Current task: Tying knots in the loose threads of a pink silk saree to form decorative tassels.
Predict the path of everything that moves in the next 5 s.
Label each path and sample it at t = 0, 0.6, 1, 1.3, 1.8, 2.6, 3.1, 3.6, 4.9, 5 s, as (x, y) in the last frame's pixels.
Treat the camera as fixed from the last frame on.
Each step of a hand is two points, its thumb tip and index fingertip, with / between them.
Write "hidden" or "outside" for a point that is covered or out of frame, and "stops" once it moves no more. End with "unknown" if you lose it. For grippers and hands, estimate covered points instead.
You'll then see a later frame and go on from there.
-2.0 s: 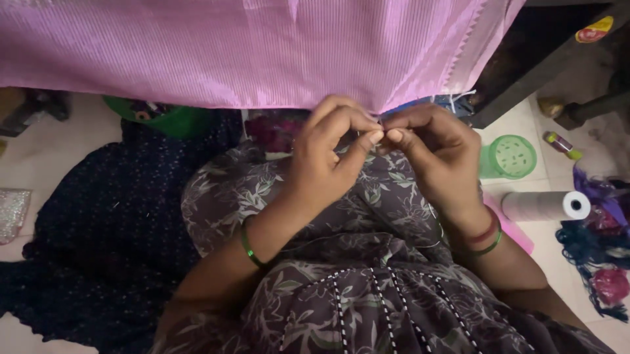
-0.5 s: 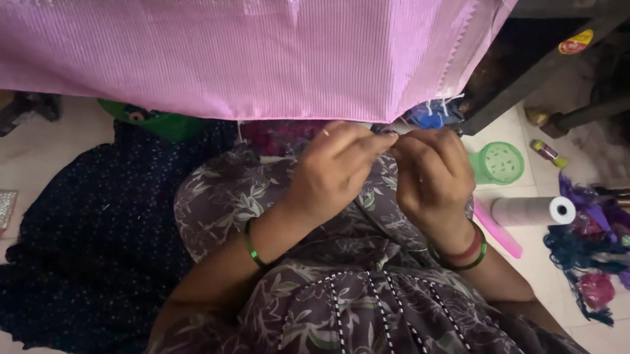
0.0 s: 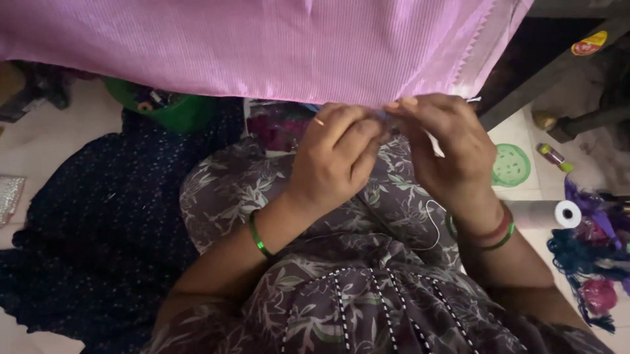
black-handled scissors: (384, 220) (384, 220) (384, 220) (384, 220) (384, 220) (384, 220) (384, 220) (384, 220) (412, 180) (413, 178)
long white thread with needle: (433, 221) (436, 219) (438, 220) (444, 221) (441, 221) (442, 219) (439, 226) (422, 239) (357, 198) (355, 193)
left hand: (382, 139)/(380, 126) (370, 118)/(364, 109) (370, 118)/(366, 115) (372, 118)/(367, 115) (369, 121)/(363, 119) (383, 130)/(380, 125) (362, 120)/(357, 121) (363, 92)/(358, 97) (358, 116)/(349, 116) (353, 116)/(344, 117)
right hand: (406, 116)/(408, 101) (389, 116)/(385, 103) (404, 117)/(407, 108) (397, 107)/(400, 80) (392, 121)/(380, 106) (394, 130)/(397, 119) (413, 122)/(405, 120) (420, 205)/(418, 202) (411, 228)/(429, 211) (410, 224)/(431, 209)

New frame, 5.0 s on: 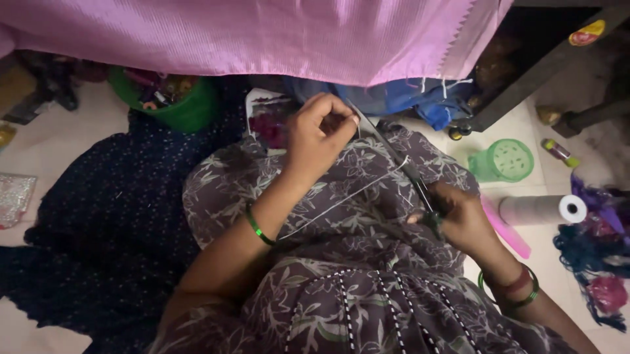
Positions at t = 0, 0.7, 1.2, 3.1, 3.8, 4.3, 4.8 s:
black-handled scissors: (413, 177) (413, 235) (417, 230) stops
long white thread with needle: (356, 193) (377, 215) (350, 214) (371, 196) (398, 189) (414, 132) (433, 178)
left hand: (354, 117)/(345, 117) (325, 113)/(321, 110) (169, 212)/(166, 209) (227, 189)/(226, 186) (406, 146)/(416, 137) (323, 158)/(325, 162) (148, 186)/(140, 194)
right hand: (412, 223)/(432, 208) (459, 271)/(443, 259) (431, 171)/(424, 165) unknown

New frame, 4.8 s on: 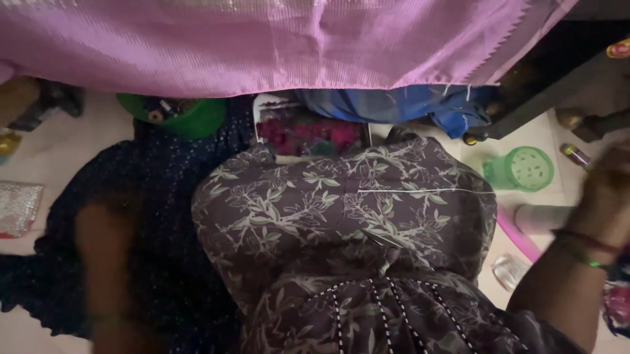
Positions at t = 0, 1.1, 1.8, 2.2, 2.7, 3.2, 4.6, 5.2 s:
pink silk saree: (281, 45) (279, 54) (281, 50) (285, 47) (281, 60) (279, 53) (280, 42) (291, 45)
long white thread with needle: (423, 191) (380, 183) (376, 182) (397, 181) (384, 152) (437, 161) (366, 118) (365, 121)
left hand: (139, 200)/(131, 207) (366, 120)/(367, 111) (358, 108)/(372, 109) (369, 110)/(381, 108) (359, 130)/(367, 123) (374, 121)/(383, 121) (357, 111)/(364, 113) (360, 114)/(362, 110)
right hand: (627, 151)/(624, 154) (392, 120)/(393, 115) (378, 120)/(387, 104) (377, 108)/(376, 94) (410, 184)/(402, 179) (540, 261)/(539, 264) (420, 128)/(420, 115) (375, 110)/(363, 100)

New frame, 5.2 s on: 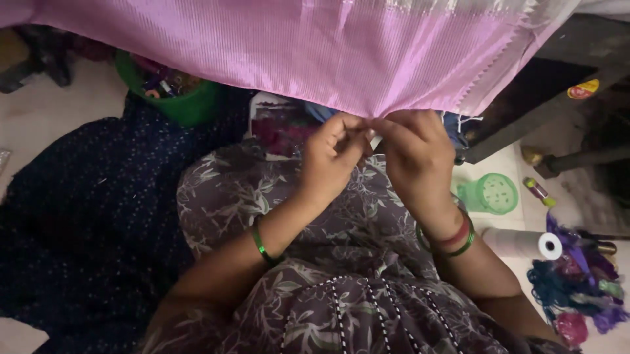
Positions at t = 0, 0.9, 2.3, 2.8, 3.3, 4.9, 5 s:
pink silk saree: (300, 51) (306, 51) (305, 47) (305, 52) (283, 41) (319, 38) (319, 45)
long white thread with needle: (375, 141) (380, 145) (488, 192) (483, 201) (416, 174) (432, 211) (430, 212)
left hand: (369, 133)/(371, 128) (374, 132)/(379, 123) (374, 126)/(375, 119) (363, 122)/(367, 120) (381, 145)/(385, 111) (382, 152)/(395, 147) (379, 151)/(392, 152)
right hand: (388, 131)/(379, 121) (395, 151)/(403, 128) unknown

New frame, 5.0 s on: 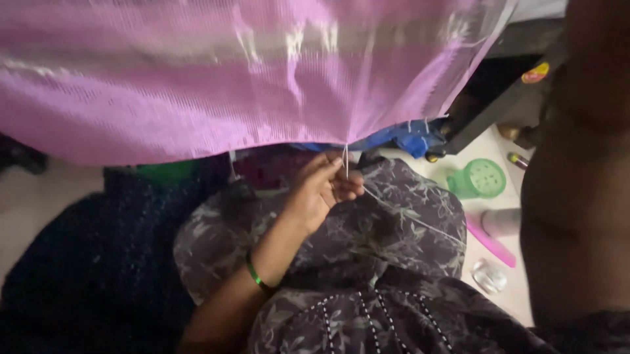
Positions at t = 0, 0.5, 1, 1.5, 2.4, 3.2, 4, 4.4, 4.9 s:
pink silk saree: (256, 79) (254, 93) (252, 96) (254, 101) (244, 101) (250, 109) (251, 108) (250, 110) (254, 116)
long white thread with needle: (394, 208) (338, 170) (343, 183) (346, 155) (329, 142) (347, 162) (347, 161) (349, 161) (362, 176)
left hand: (335, 162)/(348, 160) (324, 162)/(335, 160) (339, 167)/(342, 166) (338, 166)/(343, 151) (329, 151)/(326, 147) (344, 175)/(339, 171) (337, 166)/(339, 161) (335, 166)/(336, 162) (350, 191)/(357, 178)
right hand: (539, 49)/(533, 50) (348, 152)/(341, 148) (369, 138)/(353, 148) (353, 161)/(357, 153) (340, 148)/(337, 139) (357, 171)/(357, 165) (365, 163)/(361, 161) (372, 159)/(367, 159) (371, 188)/(368, 185)

